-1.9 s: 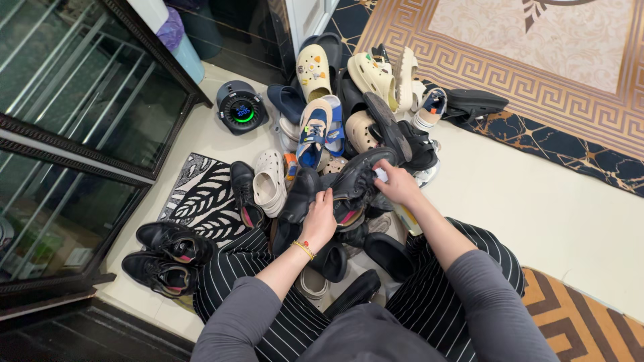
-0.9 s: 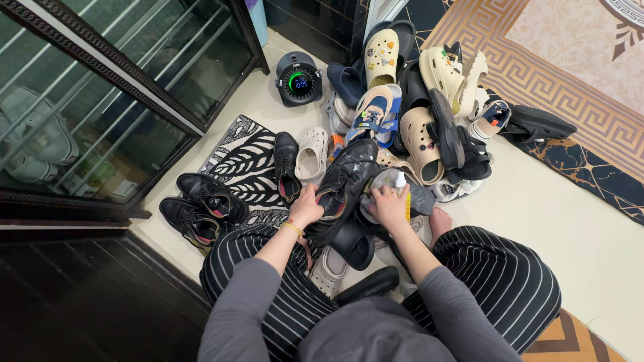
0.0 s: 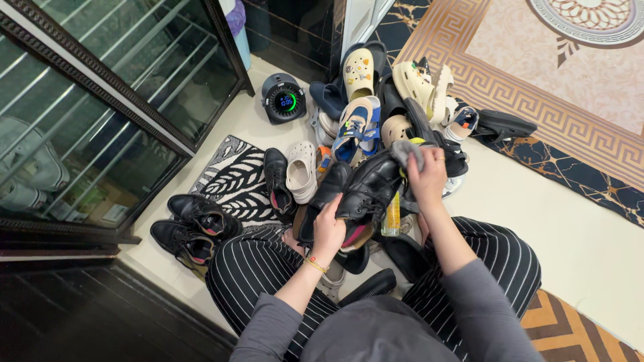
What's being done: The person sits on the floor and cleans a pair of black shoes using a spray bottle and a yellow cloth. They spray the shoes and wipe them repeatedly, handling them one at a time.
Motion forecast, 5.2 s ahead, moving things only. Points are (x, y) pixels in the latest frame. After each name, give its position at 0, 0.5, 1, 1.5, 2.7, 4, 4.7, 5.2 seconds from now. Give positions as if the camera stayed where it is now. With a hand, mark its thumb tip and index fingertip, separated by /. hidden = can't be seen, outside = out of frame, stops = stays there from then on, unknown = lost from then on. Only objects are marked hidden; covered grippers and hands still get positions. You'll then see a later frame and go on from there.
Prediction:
black lace-up shoe with pink insole: (367, 196) (377, 187) (379, 194) (383, 186) (365, 161) (381, 170) (384, 178) (362, 145)
yellow and grey cloth: (406, 157) (394, 188) (396, 171) (383, 177) (391, 190) (411, 140) (424, 144) (360, 205)
left hand: (336, 216)/(340, 192) (343, 216)/(349, 190) (359, 201)/(363, 192) (364, 203)/(370, 196) (353, 197)/(348, 186) (383, 193)/(375, 197) (379, 187)/(373, 193) (340, 173)/(351, 173)
right hand: (408, 158)/(414, 151) (390, 202)/(393, 189) (370, 194)/(372, 180) (378, 191)/(381, 178) (396, 190)/(388, 181) (409, 141)/(424, 116) (409, 153)/(417, 136) (349, 222)/(349, 195)

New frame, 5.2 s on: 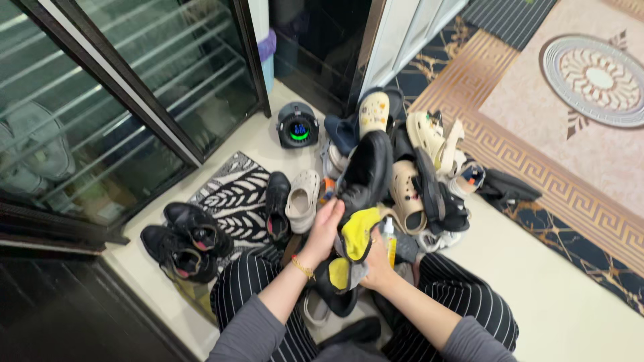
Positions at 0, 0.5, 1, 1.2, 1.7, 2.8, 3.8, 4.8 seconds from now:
black lace-up shoe with pink insole: (364, 181) (362, 192) (324, 163) (343, 184) (366, 195) (377, 234) (372, 241) (371, 220)
yellow and grey cloth: (355, 241) (395, 195) (345, 258) (388, 225) (389, 231) (433, 171) (417, 174) (377, 205)
left hand: (339, 206)/(350, 207) (361, 224)/(351, 230) (298, 180)/(306, 190) (309, 184)/(318, 180) (335, 194)/(332, 186) (372, 236)/(374, 224) (371, 226)/(402, 238) (361, 219)/(357, 202)
right hand: (342, 256)/(345, 229) (390, 213)/(388, 198) (354, 257)/(349, 243) (398, 218)/(389, 208) (388, 222)/(381, 211) (429, 182)/(416, 178) (433, 176)/(415, 167) (386, 213)/(381, 196)

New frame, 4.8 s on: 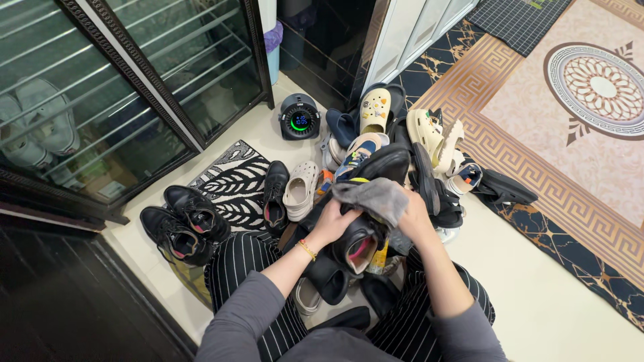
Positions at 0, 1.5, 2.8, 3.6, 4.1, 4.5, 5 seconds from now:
black lace-up shoe with pink insole: (366, 213) (361, 174) (351, 161) (365, 215) (353, 173) (364, 152) (253, 161)
yellow and grey cloth: (372, 198) (400, 209) (379, 204) (397, 199) (386, 193) (333, 225) (334, 202)
left hand: (356, 212)/(354, 196) (343, 194)/(329, 172) (359, 192)/(328, 162) (342, 195)/(370, 205) (320, 176)/(347, 171) (353, 183)/(332, 165) (236, 169)/(232, 162)
right hand: (381, 206)/(377, 189) (389, 212)/(385, 199) (362, 204)/(365, 195) (401, 191)/(396, 182) (393, 214)/(393, 195) (355, 201)/(353, 185) (373, 209)/(365, 202)

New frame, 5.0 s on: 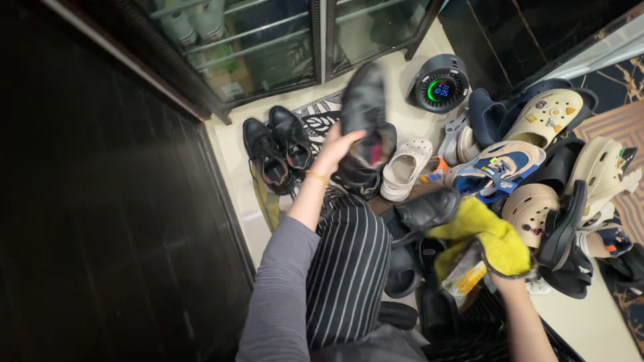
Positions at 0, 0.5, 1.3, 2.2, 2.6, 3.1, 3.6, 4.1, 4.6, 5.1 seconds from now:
black lace-up shoe with pink insole: (365, 126) (324, 146) stops
black lace-up shoe with pink insole: (383, 151) (383, 151) (383, 158) (481, 143) (500, 220) (521, 237) (499, 241) (484, 245) (483, 241) (478, 240)
clear spray bottle with yellow label: (467, 277) (467, 277) (467, 277) (467, 277) (489, 259) (547, 280) (542, 283) (510, 286) (508, 280) (505, 273)
yellow and grey cloth: (483, 236) (523, 218) (603, 256) (512, 294) stops
small white clog: (406, 168) (406, 168) (406, 168) (411, 171) (417, 174) (479, 193) stops
left hand: (361, 133)/(357, 123) (379, 173)/(373, 173) (372, 176)/(360, 166) (425, 165)/(426, 155) (441, 224)/(449, 208) (459, 236)/(468, 219) (450, 244)/(457, 229) (441, 248)/(454, 229) (444, 245)/(455, 226) (446, 244)/(456, 224)
right hand: (485, 245)/(480, 233) (543, 253)/(543, 238) (630, 331)/(614, 293) (494, 252)/(498, 255) (473, 252)/(500, 240) (557, 255)/(618, 236) (543, 245)/(567, 229) (509, 247)/(522, 230) (500, 251)/(506, 228) (493, 252)/(500, 230)

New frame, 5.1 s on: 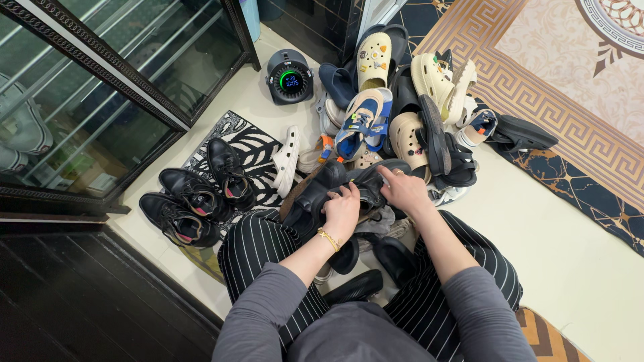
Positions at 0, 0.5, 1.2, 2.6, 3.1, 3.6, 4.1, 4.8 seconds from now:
black lace-up shoe with pink insole: (370, 185) (371, 186) (376, 166) (351, 160) (350, 155) (343, 150) (333, 145) (348, 145)
clear spray bottle with yellow label: (398, 200) (392, 197) (414, 210) (399, 224) (401, 218) (401, 225) (331, 237) (331, 237)
yellow and grey cloth: (379, 221) (379, 221) (379, 221) (379, 221) (379, 221) (379, 221) (359, 209) (378, 225)
left hand: (350, 202)/(349, 182) (351, 201)/(348, 180) (353, 189)/(357, 179) (351, 181)/(359, 176) (354, 186)/(351, 174) (344, 177)/(342, 166) (334, 173)/(333, 161) (338, 176)/(337, 163)
right hand: (385, 188)/(380, 167) (383, 194)/(379, 174) (397, 176)/(400, 156) (384, 187)/(388, 167) (387, 188)/(389, 167) (387, 185)/(392, 164) (363, 213)/(367, 188) (396, 197)/(399, 202)

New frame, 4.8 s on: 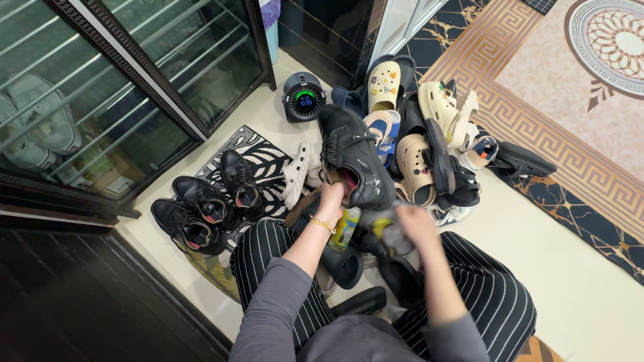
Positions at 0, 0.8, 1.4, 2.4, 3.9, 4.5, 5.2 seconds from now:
black lace-up shoe with pink insole: (355, 158) (396, 151) (395, 177) (387, 203) (371, 159) (389, 196) (403, 160)
yellow and grey cloth: (387, 229) (401, 179) (434, 153) (454, 159) (389, 228) (451, 146) (443, 190)
left hand: (344, 187)/(344, 175) (358, 190)/(361, 180) (367, 194)/(370, 190) (359, 205)/(368, 190) (340, 178)/(335, 176) (364, 188)/(362, 184) (361, 181)/(357, 175)
right hand: (400, 208)/(403, 214) (389, 185)/(399, 165) (447, 139)/(457, 124) (426, 171)/(430, 158) (379, 223)/(381, 213) (423, 157)/(434, 153) (422, 190)/(442, 180)

